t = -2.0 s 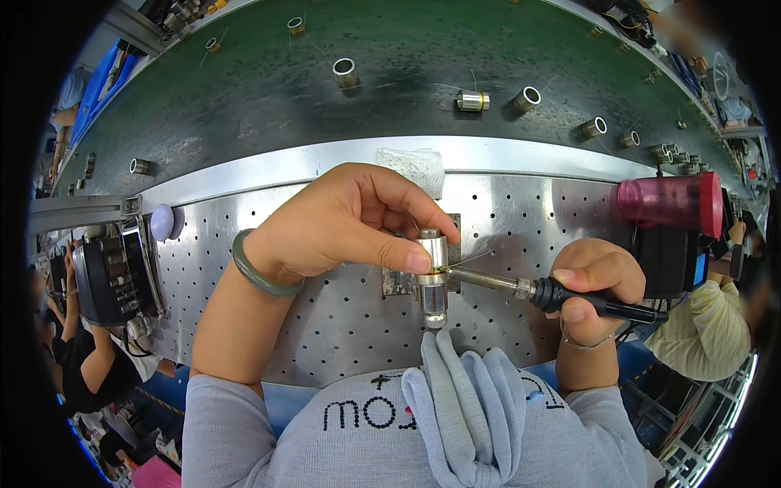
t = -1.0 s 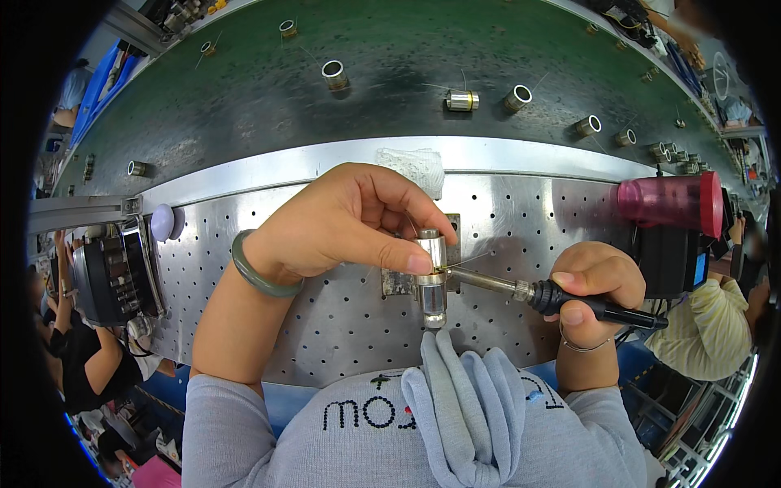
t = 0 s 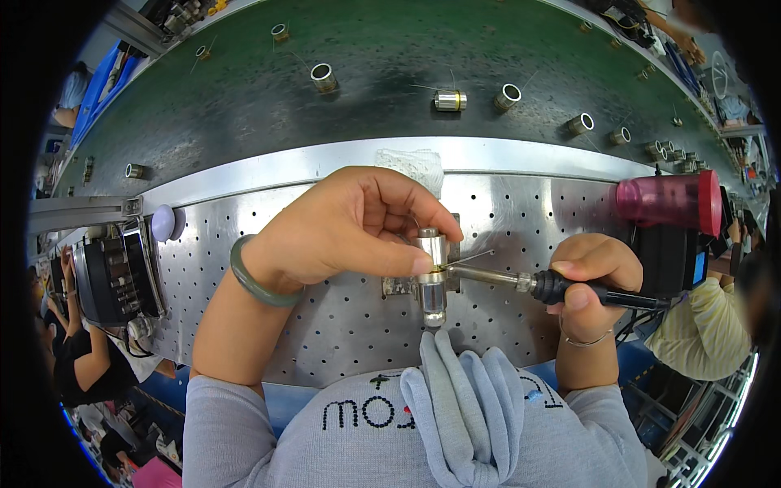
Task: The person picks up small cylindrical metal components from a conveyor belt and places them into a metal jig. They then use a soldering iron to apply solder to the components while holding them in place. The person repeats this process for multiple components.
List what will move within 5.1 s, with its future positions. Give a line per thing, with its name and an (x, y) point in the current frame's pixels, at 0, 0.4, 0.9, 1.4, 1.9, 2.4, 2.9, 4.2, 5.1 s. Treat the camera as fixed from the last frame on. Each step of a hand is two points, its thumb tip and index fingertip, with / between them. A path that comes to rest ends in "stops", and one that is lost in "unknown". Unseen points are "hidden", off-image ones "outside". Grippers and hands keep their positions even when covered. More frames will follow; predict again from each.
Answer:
black-handled soldering iron: (552, 287) (553, 284) (553, 280) (555, 280) (549, 277) (568, 274) (548, 277) (554, 271) (546, 276)
left hand: (425, 272)/(451, 231) (420, 275)/(446, 229) (416, 275)/(452, 225) (418, 272)/(448, 233) (419, 272)/(449, 232) (418, 266)/(452, 232) (424, 264)/(452, 233) (418, 250)/(454, 222) (430, 264)/(436, 237)
right hand: (561, 295)/(565, 271) (565, 294)/(566, 266) (567, 282)/(565, 261) (572, 287)/(570, 261) (570, 279)/(565, 260) (595, 267)/(582, 255) (563, 285)/(561, 257) (574, 267)/(570, 258) (568, 271)/(560, 256)

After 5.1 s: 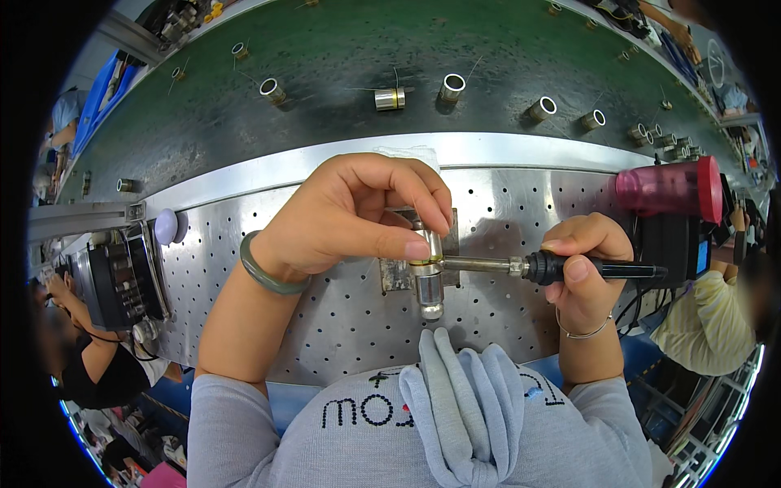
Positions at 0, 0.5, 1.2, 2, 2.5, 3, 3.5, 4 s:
left hand: (426, 258)/(432, 231) (402, 272)/(420, 248) (399, 281)/(420, 253) (411, 258)/(452, 210) (412, 269)/(445, 222) (414, 267)/(446, 223) unknown
right hand: (566, 261)/(558, 247) (565, 269)/(557, 250) (565, 270)/(559, 248) (560, 278)/(558, 252) (557, 273)/(558, 254) (574, 264)/(571, 246) (565, 267)/(562, 246) (556, 284)/(561, 256)

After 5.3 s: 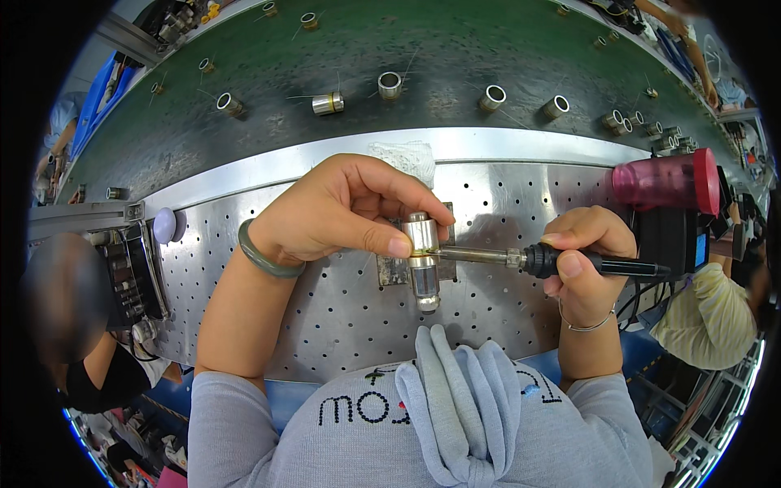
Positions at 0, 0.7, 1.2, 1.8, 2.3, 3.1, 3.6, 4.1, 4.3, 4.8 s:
black-handled soldering iron: (542, 260) (579, 225) (571, 220) (565, 235) (555, 245) (552, 260) (547, 268) stops
metal cylinder with yellow band and wire leads: (421, 237) (209, 92) (208, 109) stops
metal cylinder with yellow band and wire leads: (327, 104) (327, 104) (327, 104) (381, 207) (417, 229) (421, 239) stops
left hand: (407, 259)/(443, 215) (237, 96)/(230, 77) (225, 92)/(205, 67) (385, 241)/(407, 193) (414, 235)/(444, 184) (411, 252)/(438, 218) (416, 257)/(442, 220) stops
right hand: (558, 257)/(558, 243) (609, 214)/(597, 217) (597, 208)/(585, 215) (594, 220)/(580, 222) (580, 233)/(568, 231) (572, 254)/(565, 238) (556, 286)/(564, 251) (546, 287)/(557, 250) (545, 292)/(556, 254) (547, 294)/(558, 253)

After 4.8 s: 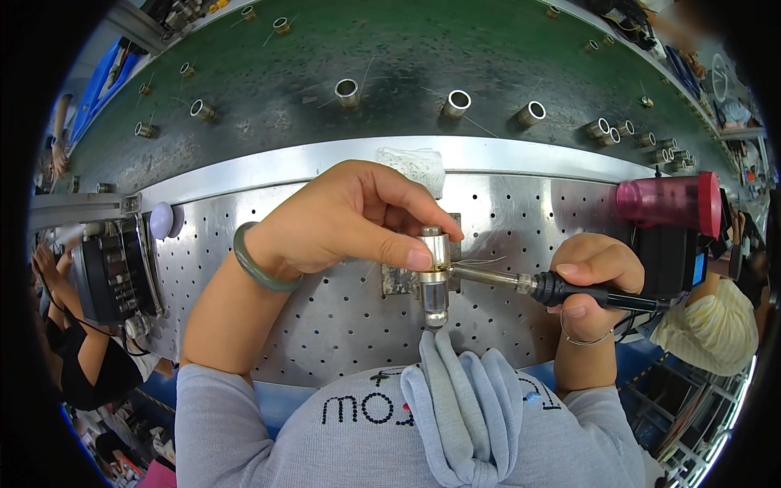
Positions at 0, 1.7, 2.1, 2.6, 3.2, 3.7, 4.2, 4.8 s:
black-handled soldering iron: (552, 288) (550, 293) (555, 285) (554, 282) (554, 282) (561, 284) (564, 268) (551, 280)
left hand: (426, 273)/(453, 231) (426, 271)/(450, 232) (426, 270)/(452, 233) (425, 272)/(452, 232) (424, 271)/(461, 213) (426, 247)/(459, 226) (425, 258)/(448, 232) (419, 268)/(428, 242)
right hand: (554, 312)/(567, 272) (551, 312)/(565, 279) (561, 304)/(570, 270) (562, 296)/(570, 271) (562, 291)/(571, 270) (579, 288)/(579, 267) (581, 275)/(578, 251) (566, 282)/(567, 266)

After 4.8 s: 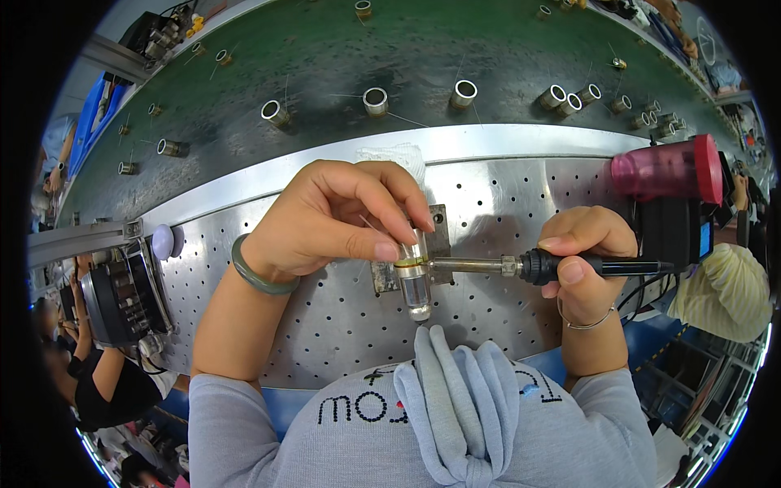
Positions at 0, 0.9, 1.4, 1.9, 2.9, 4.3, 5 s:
left hand: (395, 265)/(403, 239) (386, 271)/(387, 250) (386, 274)/(384, 252) (386, 276)/(384, 255) (394, 253)/(428, 212) (395, 270)/(425, 227) (398, 269)/(430, 222)
right hand: (555, 267)/(556, 250) (548, 282)/(554, 252) (548, 286)/(555, 252) (547, 282)/(552, 248) (544, 285)/(553, 249) (540, 277)/(546, 252) (542, 279)/(548, 247)

